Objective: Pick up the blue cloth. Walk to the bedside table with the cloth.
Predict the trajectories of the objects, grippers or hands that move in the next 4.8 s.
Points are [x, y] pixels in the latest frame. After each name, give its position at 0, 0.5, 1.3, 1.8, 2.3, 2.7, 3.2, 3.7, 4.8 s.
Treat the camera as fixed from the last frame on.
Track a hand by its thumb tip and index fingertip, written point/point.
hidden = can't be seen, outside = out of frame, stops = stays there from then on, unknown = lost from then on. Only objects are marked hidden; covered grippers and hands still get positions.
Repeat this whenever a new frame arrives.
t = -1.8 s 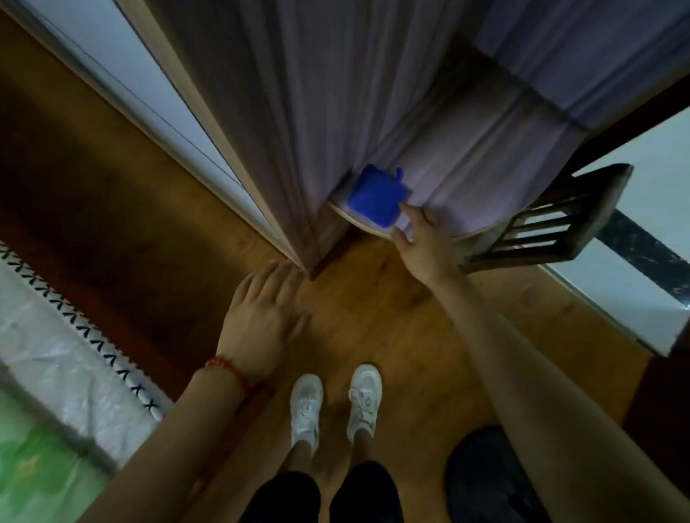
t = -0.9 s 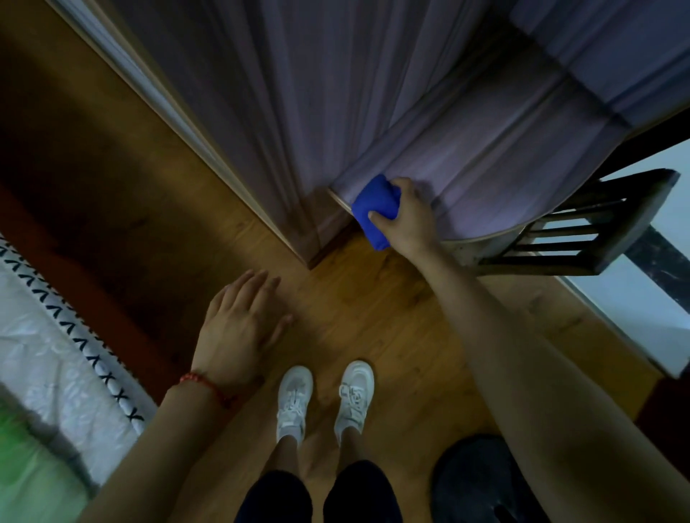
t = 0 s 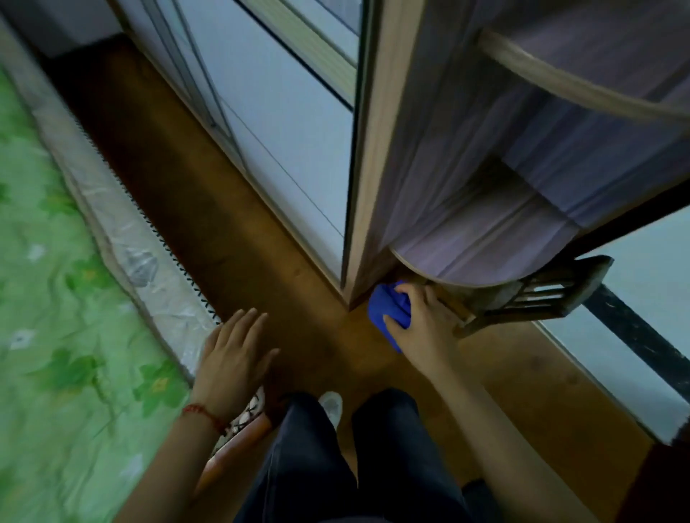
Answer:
blue folded cloth: [390, 313] [337, 317] outside outside outside hidden hidden hidden hidden
left hand: [277, 334]/[259, 327] [199, 439]/[180, 448] outside outside unknown
right hand: [386, 311]/[396, 283] [333, 322]/[325, 290] outside outside outside unknown

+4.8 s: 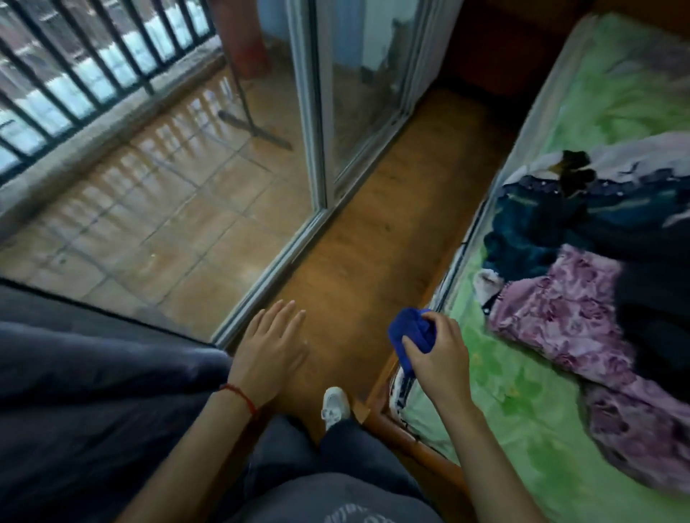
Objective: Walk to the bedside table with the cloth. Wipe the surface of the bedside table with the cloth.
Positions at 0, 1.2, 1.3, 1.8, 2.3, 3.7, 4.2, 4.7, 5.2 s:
blue folded cloth: [413, 338] [499, 122] [520, 105] [551, 40] outside outside [563, 14] [556, 24] [558, 23]
left hand: [311, 337]/[296, 320] [428, 85]/[411, 96] [444, 68]/[426, 82] [479, 15]/[466, 22] outside outside [535, 16]/[535, 15] stops
right hand: [407, 334]/[416, 314] [497, 121]/[512, 112] [518, 102]/[533, 94] [550, 37]/[563, 32] outside outside [565, 10]/[578, 10] [554, 18]/[561, 25] [557, 18]/[566, 23]

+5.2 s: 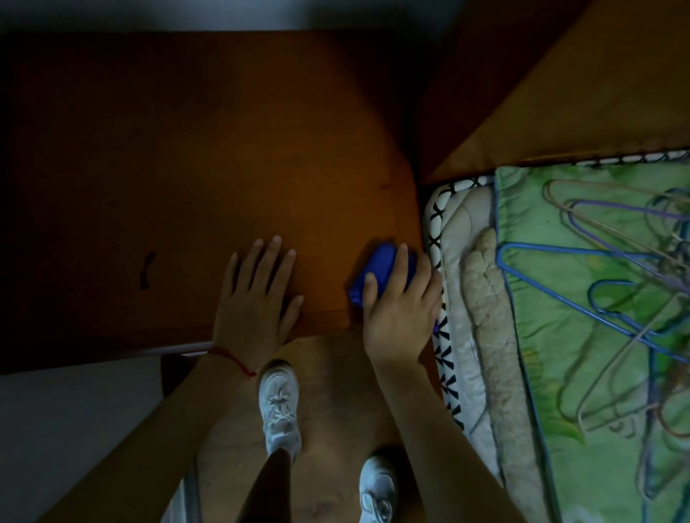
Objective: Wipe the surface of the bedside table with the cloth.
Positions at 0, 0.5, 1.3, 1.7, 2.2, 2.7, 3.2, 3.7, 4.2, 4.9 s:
blue folded cloth: [387, 278] [386, 238] [376, 113] [360, 75] [364, 49] [349, 44] [335, 74] [330, 77] [334, 134] [343, 270]
left hand: [302, 285]/[288, 248] [302, 254]/[290, 221] [296, 186]/[282, 161] [291, 168]/[274, 145] [287, 177]/[275, 143] [288, 177]/[276, 146] [287, 178]/[275, 149] [286, 176]/[275, 146] [285, 178]/[274, 149] [281, 250]/[270, 218]
right hand: [373, 268]/[404, 249] [364, 239]/[402, 217] [356, 119]/[381, 88] [341, 78]/[364, 49] [345, 53]/[372, 17] [328, 49]/[347, 17] [315, 77]/[336, 50] [309, 80]/[335, 54] [314, 145]/[340, 112] [320, 274]/[346, 243]

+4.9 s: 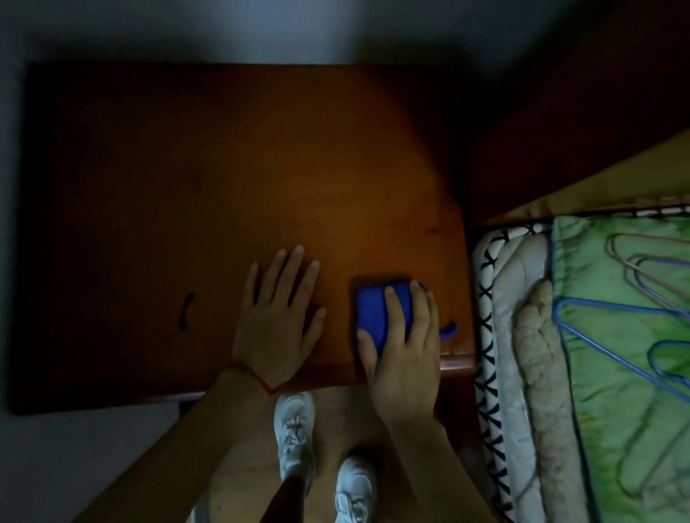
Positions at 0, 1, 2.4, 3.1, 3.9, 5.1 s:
blue folded cloth: [388, 318] [373, 313] [338, 197] [324, 73] [290, 119] [285, 204]
left hand: [325, 296]/[311, 258] [291, 343]/[280, 301] [282, 251]/[268, 210] [282, 213]/[270, 176] [283, 214]/[269, 177] [246, 293]/[233, 256]
right hand: [364, 323]/[391, 288] [357, 298]/[380, 273] [314, 192]/[344, 159] [302, 65]/[329, 37] [268, 119]/[291, 79] [256, 204]/[284, 164]

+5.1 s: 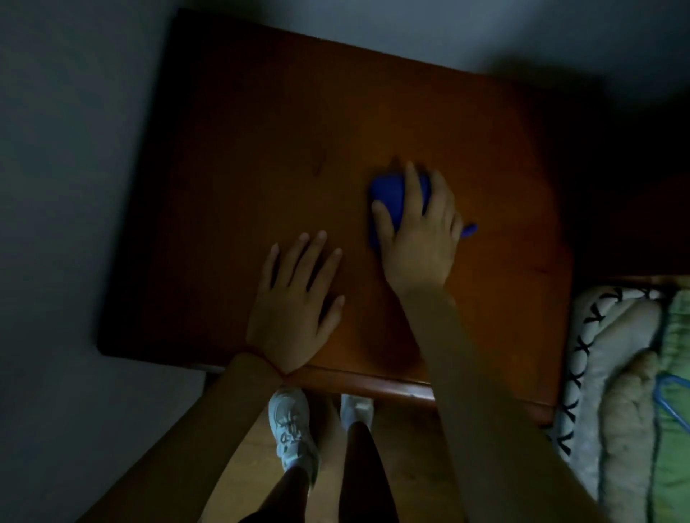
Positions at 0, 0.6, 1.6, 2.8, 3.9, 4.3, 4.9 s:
blue folded cloth: [401, 209] [391, 282] [339, 327] [386, 76] [346, 125] [313, 248] [296, 305]
left hand: [340, 288]/[332, 247] [337, 291]/[332, 248] [289, 298]/[286, 256] [314, 223]/[307, 183] [311, 213]/[301, 180] [249, 306]/[236, 270] [247, 314]/[236, 273]
right hand: [376, 203]/[409, 168] [363, 280]/[404, 244] [312, 322]/[355, 284] [360, 71]/[395, 39] [322, 120]/[353, 85] [287, 246]/[316, 207] [267, 303]/[298, 255]

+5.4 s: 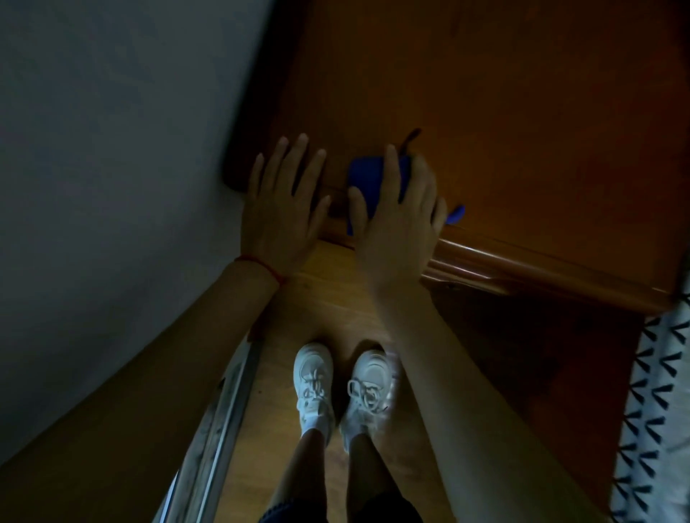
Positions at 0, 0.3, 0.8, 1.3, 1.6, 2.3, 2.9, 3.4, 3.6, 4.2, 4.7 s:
blue folded cloth: [382, 193] [402, 203] [380, 168] [409, 71] [415, 56] outside outside outside [368, 21] [353, 84] [334, 121]
left hand: [325, 189]/[315, 148] [326, 187]/[316, 147] [334, 158]/[322, 122] [369, 126]/[362, 85] [377, 103]/[363, 69] [384, 37]/outside [384, 32]/outside [343, 76]/[319, 53] [341, 82]/[319, 53] [317, 144]/[291, 104] [314, 149]/[282, 121]
right hand: [358, 185]/[394, 150] [375, 195]/[418, 159] [357, 160]/[390, 122] [389, 60]/[414, 26] [392, 55]/[416, 14] outside outside outside [350, 23]/outside [330, 85]/[340, 41] [316, 124]/[317, 80]

